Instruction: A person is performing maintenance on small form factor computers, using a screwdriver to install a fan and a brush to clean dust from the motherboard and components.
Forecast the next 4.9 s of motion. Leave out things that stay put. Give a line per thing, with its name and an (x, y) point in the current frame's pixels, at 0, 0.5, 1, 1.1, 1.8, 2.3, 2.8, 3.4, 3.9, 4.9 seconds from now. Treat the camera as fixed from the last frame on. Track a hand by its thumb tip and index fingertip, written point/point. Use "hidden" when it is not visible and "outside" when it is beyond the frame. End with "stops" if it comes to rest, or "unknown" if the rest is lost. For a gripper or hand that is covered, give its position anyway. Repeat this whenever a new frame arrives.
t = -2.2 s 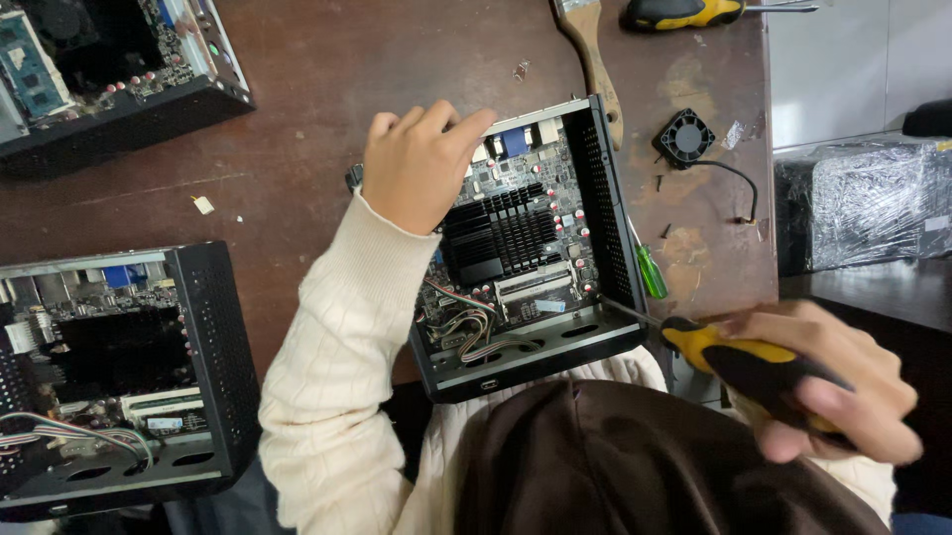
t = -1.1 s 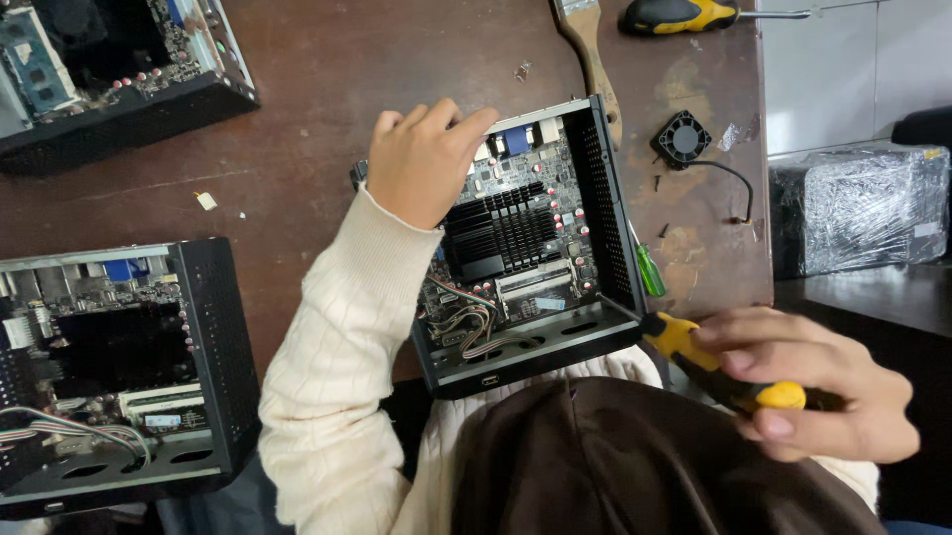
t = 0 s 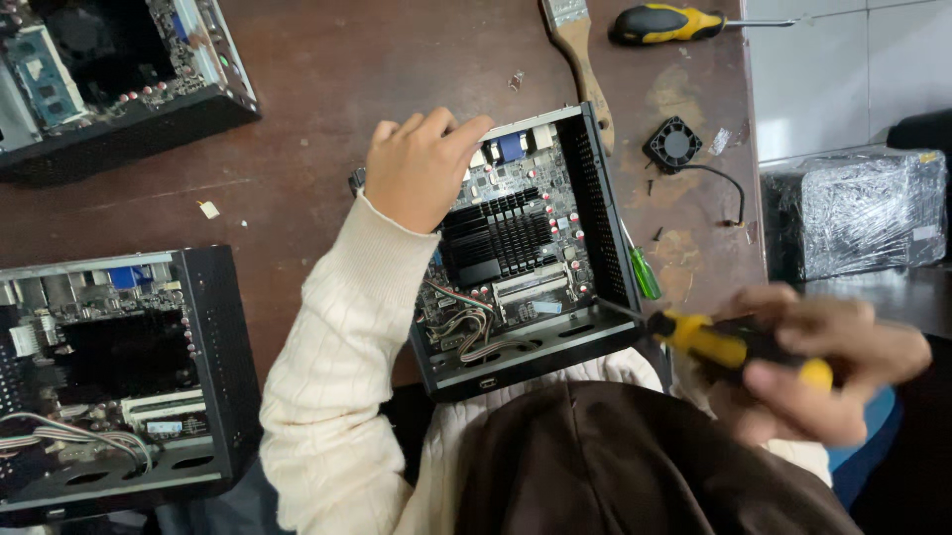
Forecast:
large yellow and black screwdriver: (714, 345) (723, 360) (679, 374) (684, 389) (724, 357) (718, 354) (696, 352) (689, 371) (685, 380) (699, 364)
right hand: (751, 377)/(805, 347) (817, 488)/(835, 394) (761, 476)/(766, 457) (716, 482)/(750, 424) (777, 413)/(788, 381) (718, 415)/(773, 375) (748, 404)/(761, 348) (731, 439)/(744, 431) (756, 477)/(773, 457) (741, 421)/(787, 394)

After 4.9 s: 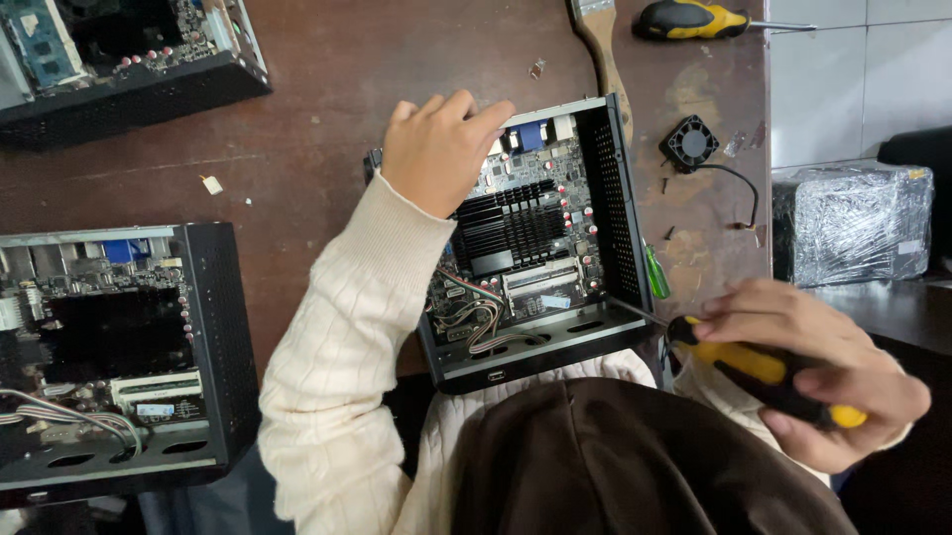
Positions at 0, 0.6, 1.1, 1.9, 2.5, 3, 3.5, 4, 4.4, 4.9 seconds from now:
large yellow and black screwdriver: (729, 361) (929, 364) (944, 385) (877, 361) (831, 337) (807, 328) (798, 323) (914, 351) (853, 403) (833, 379)
small black cooling fan: (690, 143) (690, 143) (712, 140) (759, 97) (582, 221) (541, 252) (544, 243) (572, 280) (550, 250) (531, 240)
left hand: (499, 123)/(502, 121) (524, 139)/(524, 77) (681, 188)/(689, 196) (757, 97)/(746, 92) (540, 223)/(523, 223) (526, 237)/(508, 241) (524, 272)/(510, 260) (555, 321)/(552, 262) (554, 279)/(558, 209) (543, 264)/(526, 210)
right hand: (770, 420)/(824, 394) outside outside outside (941, 400)/(946, 395) (908, 387)/(924, 380) (897, 377)/(912, 372) outside/(946, 383) outside/(951, 446) outside/(925, 415)

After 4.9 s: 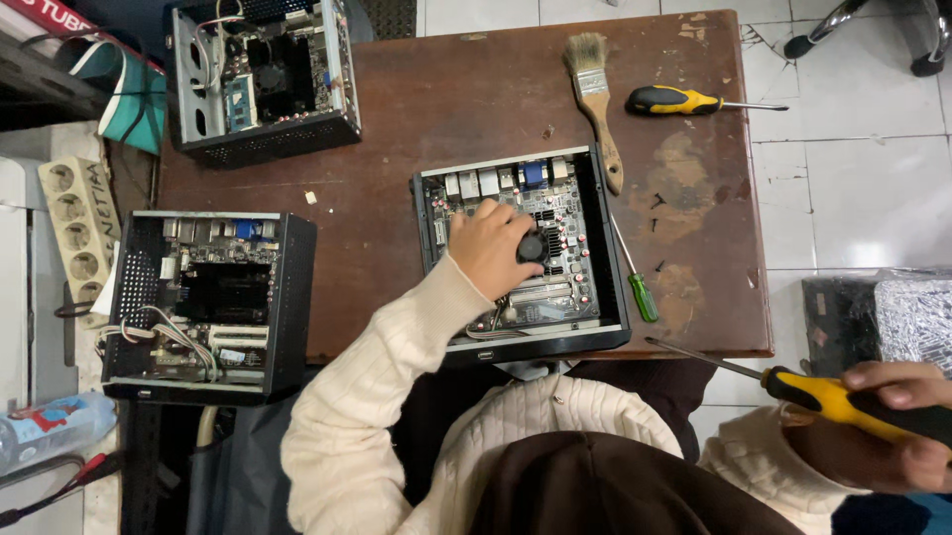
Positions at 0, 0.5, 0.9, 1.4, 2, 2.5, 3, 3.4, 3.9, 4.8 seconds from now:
large yellow and black screwdriver: (811, 394) (828, 389) (582, 293) (564, 285) (566, 282) (656, 184) (643, 193) stops
left hand: (541, 271)/(530, 226) (540, 273)/(524, 227) (524, 281)/(524, 232) (474, 259)/(482, 240) (456, 269)/(468, 250) (486, 328)/(525, 324) (487, 330)/(497, 320) (462, 298)/(463, 284) (397, 313)/(402, 309) (434, 334)/(429, 332)
right hand: (926, 443)/(888, 418) (856, 426)/(895, 405) (593, 319)/(552, 256) (575, 301)/(533, 243) (577, 303)/(535, 240) (622, 120)/(654, 97) (588, 187)/(572, 166) (458, 295)/(446, 294) (446, 298)/(454, 304) (430, 325)/(452, 322)

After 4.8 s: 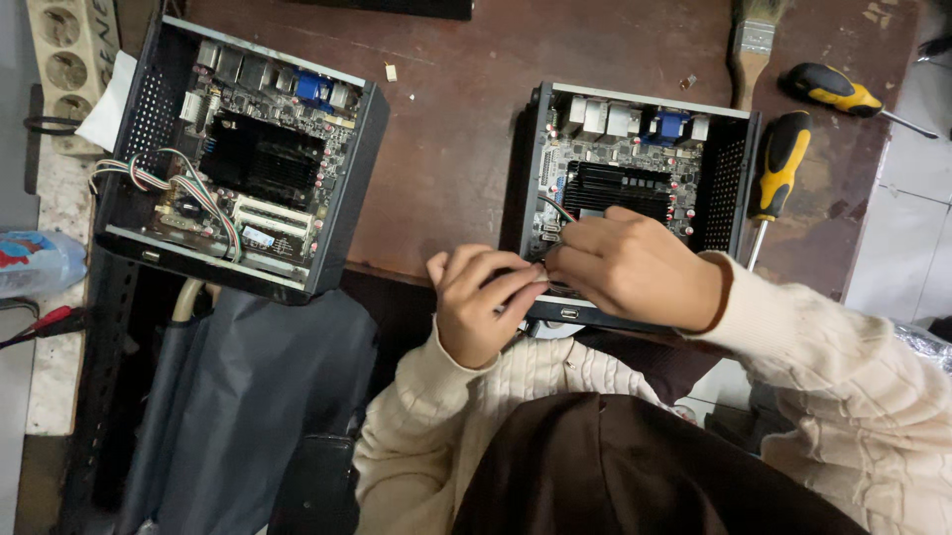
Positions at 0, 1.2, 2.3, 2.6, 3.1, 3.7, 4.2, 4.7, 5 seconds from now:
small black cooling fan: hidden (628, 272) (601, 308) (535, 345) (500, 327) (501, 301) (495, 295) (494, 293) (500, 288)
left hand: (544, 278)/(540, 275) (555, 233)/(555, 261) (505, 252)/(491, 207) (526, 319)/(512, 241) (540, 349)/(512, 295) (553, 310)/(522, 250) (548, 313)/(508, 242) (550, 312)/(535, 254) (549, 314)/(541, 257)
right hand: (552, 268)/(570, 271) (595, 215)/(565, 214) (557, 236)/(553, 233) (528, 258)/(532, 255) (526, 255)/(526, 257) (535, 256)/(535, 255) (531, 257)/(534, 258) (535, 264)/(542, 256) (530, 262)/(542, 260)

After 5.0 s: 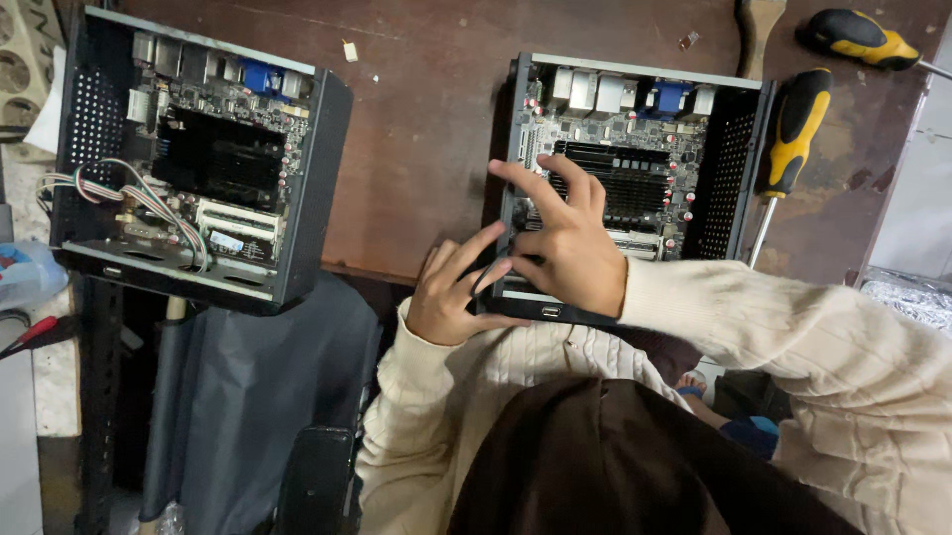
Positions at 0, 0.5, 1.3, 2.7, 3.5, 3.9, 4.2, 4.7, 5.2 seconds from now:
small black cooling fan: (476, 291) (477, 286) (463, 338) (628, 191) (628, 193) (633, 196) (638, 205) (637, 197) (634, 193)
left hand: (528, 320)/(515, 262) (532, 317)/(517, 258) (484, 358)/(468, 255) (548, 190)/(555, 178) (540, 189)/(553, 179) (604, 223)/(630, 166) (613, 229)/(628, 174) (610, 227)/(628, 175) (608, 220)/(628, 171)
right hand: (509, 261)/(521, 259) (511, 261)/(521, 250) (572, 254)/(548, 221) (644, 182)/(628, 159) (634, 229)/(627, 179) (634, 232)/(642, 149) (651, 238)/(668, 173) (666, 237)/(670, 201) (820, 220)/(822, 214)

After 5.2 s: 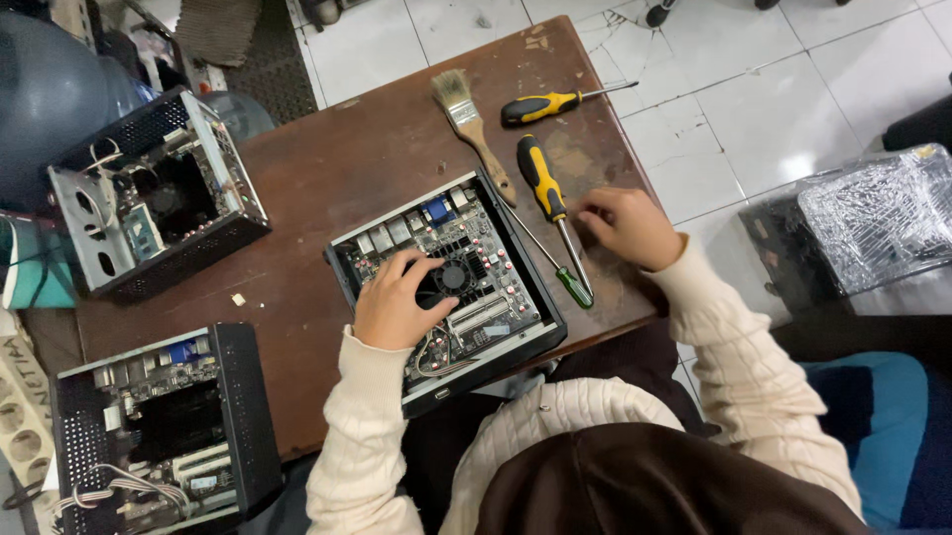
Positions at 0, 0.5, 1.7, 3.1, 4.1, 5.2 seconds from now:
small black cooling fan: (454, 276) (453, 278) (435, 282) (449, 281) stops
small black screw: hidden (576, 249) (429, 266) (429, 264) hidden hidden
small black screw: hidden hidden hidden hidden (553, 199) (470, 280)
right hand: (583, 219)/(582, 215) (578, 262)/(579, 255) (438, 269)/(436, 265) (438, 261)/(436, 254) (555, 201)/(551, 194) (475, 283)/(478, 283)

